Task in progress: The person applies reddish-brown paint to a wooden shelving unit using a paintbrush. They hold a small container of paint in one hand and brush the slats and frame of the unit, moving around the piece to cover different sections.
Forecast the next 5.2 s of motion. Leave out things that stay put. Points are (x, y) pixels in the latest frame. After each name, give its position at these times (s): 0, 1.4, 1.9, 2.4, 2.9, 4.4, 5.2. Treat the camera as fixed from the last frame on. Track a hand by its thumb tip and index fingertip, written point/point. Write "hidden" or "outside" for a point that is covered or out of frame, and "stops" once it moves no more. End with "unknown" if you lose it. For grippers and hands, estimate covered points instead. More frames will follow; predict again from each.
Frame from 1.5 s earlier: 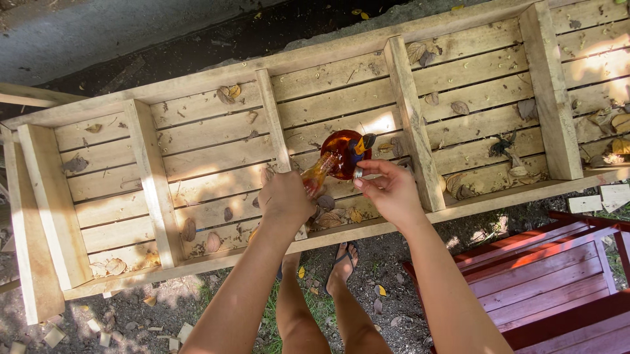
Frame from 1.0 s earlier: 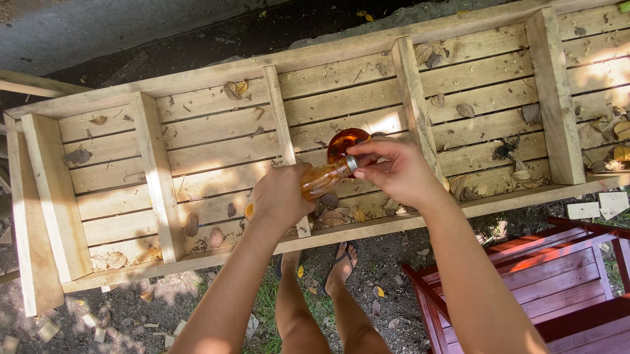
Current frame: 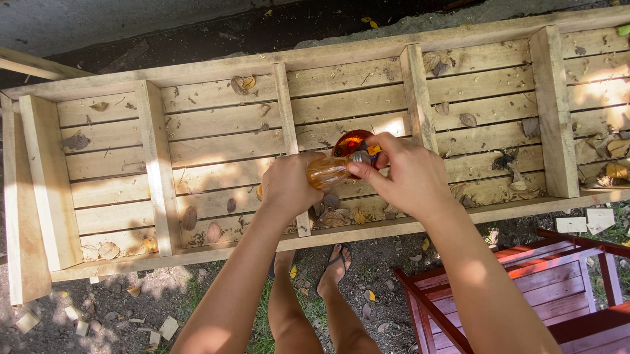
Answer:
glass bottle of amber liquid: (321, 173) (317, 105) (317, 105) hidden hidden hidden hidden
small silver bottle cap: (361, 158) (322, 79) (322, 79) hidden hidden hidden hidden
red-stained plastic paint cup: (354, 147) (363, 158) (185, 233) outside outside outside outside
paintbrush with blue, yellow and black handle: (373, 149) (385, 151) (207, 196) outside outside outside outside
left hand: (321, 195)/(327, 160) (363, 189)/(332, 149) (191, 268)/(106, 236) outside outside outside outside
right hand: (358, 169)/(370, 162) (380, 175)/(379, 157) (234, 192)/(216, 181) outside outside outside outside

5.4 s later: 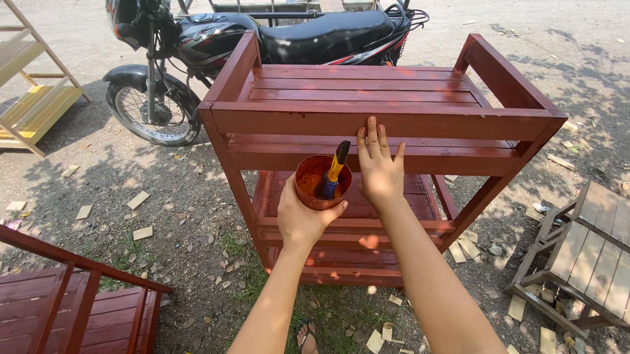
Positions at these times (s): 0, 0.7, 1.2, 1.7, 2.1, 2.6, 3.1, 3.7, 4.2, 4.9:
red-stained plastic paint cup: (322, 182) (304, 129) (303, 118) (310, 93) (323, 65) (328, 53) (330, 51) (331, 56) (329, 70) (333, 63)
paintbrush with blue, yellow and black handle: (335, 170) (314, 119) (311, 110) (317, 85) (329, 56) (333, 45) (335, 42) (337, 50) (342, 51) (357, 46)
reddish-brown three-tier wooden shelving unit: (372, 165) (361, 132) (369, 134) (372, 121) (363, 100) (364, 96) (361, 98) (357, 105) stops
left hand: (343, 204)/(302, 173) (324, 144)/(293, 121) (319, 133)/(290, 111) (325, 106)/(296, 87) (339, 75)/(311, 60) (343, 62)/(316, 48) (344, 59)/(317, 45) (345, 69)/(319, 50) (339, 88)/(315, 58) (343, 78)/(322, 57)
right hand: (365, 177)/(361, 129) (353, 140)/(363, 81) (353, 120)/(352, 90) (354, 81)/(350, 58) (348, 57)/(343, 42) (343, 51)/(339, 39) (338, 49)/(337, 41) (356, 44)/(351, 38) (340, 55)/(338, 45) (362, 55)/(359, 43)

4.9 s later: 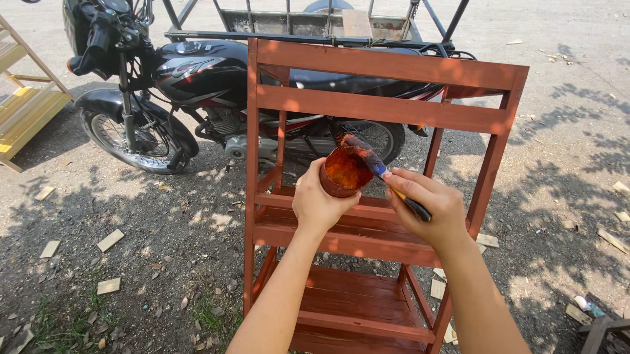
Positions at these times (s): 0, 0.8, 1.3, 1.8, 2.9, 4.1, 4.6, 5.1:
red-stained plastic paint cup: (345, 172) (346, 154) (290, 117) (237, 106) (224, 118) (209, 182) (204, 206) (203, 247)
paintbrush with blue, yellow and black handle: (386, 177) (385, 148) (358, 102) (292, 54) (298, 45) (280, 114) (273, 140) (263, 253)
left hand: (358, 196)/(330, 161) (359, 175)/(331, 146) (307, 133)/(282, 104) (254, 123)/(223, 100) (240, 132)/(212, 114) (231, 195)/(198, 177) (224, 221)/(191, 201) (220, 264)/(187, 237)
right hand: (392, 191)/(389, 176) (390, 153)/(392, 143) (376, 101)/(371, 102) (298, 52)/(299, 49) (301, 50)/(303, 47) (279, 118)/(279, 113) (273, 148)/(272, 143) (265, 260)/(263, 252)

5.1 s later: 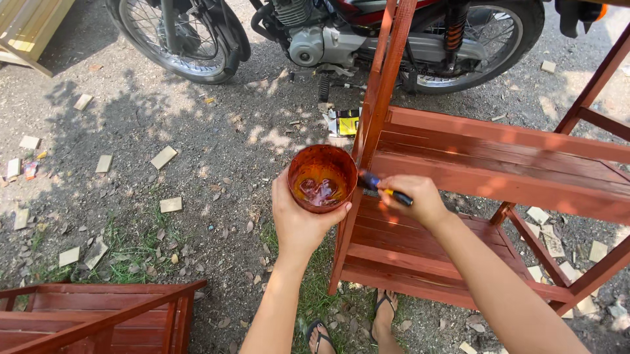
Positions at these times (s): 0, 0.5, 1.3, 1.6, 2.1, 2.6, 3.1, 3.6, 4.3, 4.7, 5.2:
red-stained plastic paint cup: (322, 178) (323, 204) (316, 259) (315, 266) (304, 284) (301, 285) (301, 285) (312, 295) (315, 295) (321, 293) (313, 293)
paintbrush with blue, yellow and black handle: (381, 188) (410, 132) (390, 192) (370, 237) (349, 280) (334, 317) (351, 298) (369, 300) (359, 302) (358, 305) (346, 303)
left hand: (346, 203)/(299, 163) (346, 232)/(299, 190) (340, 278)/(299, 249) (338, 285)/(297, 256) (324, 303)/(288, 274) (323, 304)/(291, 277) (321, 304)/(288, 277) (332, 313)/(301, 286) (336, 314)/(307, 288) (340, 312)/(311, 286) (334, 309)/(304, 285)
right hand: (382, 196)/(381, 186) (408, 142)/(410, 135) (389, 203)/(391, 201) (372, 243)/(371, 240) (354, 293)/(349, 285) (338, 329)/(332, 321) (352, 309)/(352, 303) (376, 301)/(376, 299) (370, 303)/(367, 302) (366, 308)/(363, 307) (345, 307)/(346, 301)

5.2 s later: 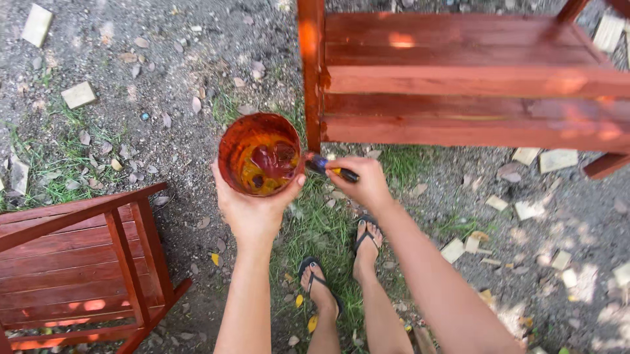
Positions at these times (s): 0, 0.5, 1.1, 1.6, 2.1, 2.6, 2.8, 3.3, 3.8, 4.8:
red-stained plastic paint cup: (260, 154) (221, 130) (224, 109) (232, 121) (224, 152) (374, 170) (579, 173) hidden hidden hidden
paintbrush with blue, yellow and black handle: (330, 168) (341, 48) outside (323, 116) (323, 183) outside outside hidden hidden hidden
left hand: (302, 174)/(242, 145) (276, 152)/(192, 119) (284, 137)/(181, 94) (289, 151)/(191, 106) (276, 178)/(185, 135) (399, 214)/(312, 117) (576, 236)/(546, 110) unknown
right hand: (329, 173)/(329, 165) (346, 71)/(346, 65) outside (328, 140)/(317, 125) (332, 198)/(323, 190) outside outside unknown

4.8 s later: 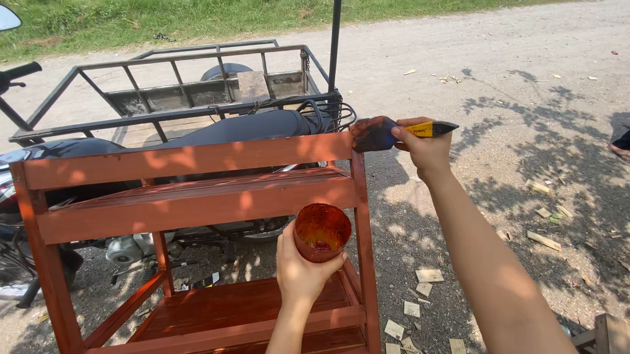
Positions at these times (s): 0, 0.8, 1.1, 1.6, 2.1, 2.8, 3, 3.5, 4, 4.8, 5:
red-stained plastic paint cup: (322, 232) (314, 232) (320, 233) (329, 242) (321, 248) (341, 314) (340, 328) (350, 334) outside outside outside
paintbrush with blue, yellow and black handle: (399, 132) (404, 161) (404, 177) (395, 256) (387, 150) (375, 184) (385, 278) (386, 236) (396, 261) (392, 286) (397, 352)
left hand: (343, 253)/(301, 218) (337, 252)/(293, 220) (342, 253)/(300, 222) (353, 263)/(309, 230) (346, 268)/(299, 237) (370, 331)/(313, 306) (370, 345)/(312, 322) (380, 350)/(322, 327) outside/(325, 347) outside outside
right hand: (395, 134)/(400, 128) (404, 163)/(408, 157) (401, 178)/(404, 170) (388, 254)/(387, 245) (380, 154)/(382, 148) (373, 192)/(375, 187) (379, 276)/(379, 268) (383, 244)/(383, 238) (391, 270)/(391, 264) (389, 289)/(389, 282) (387, 350)/(386, 341)

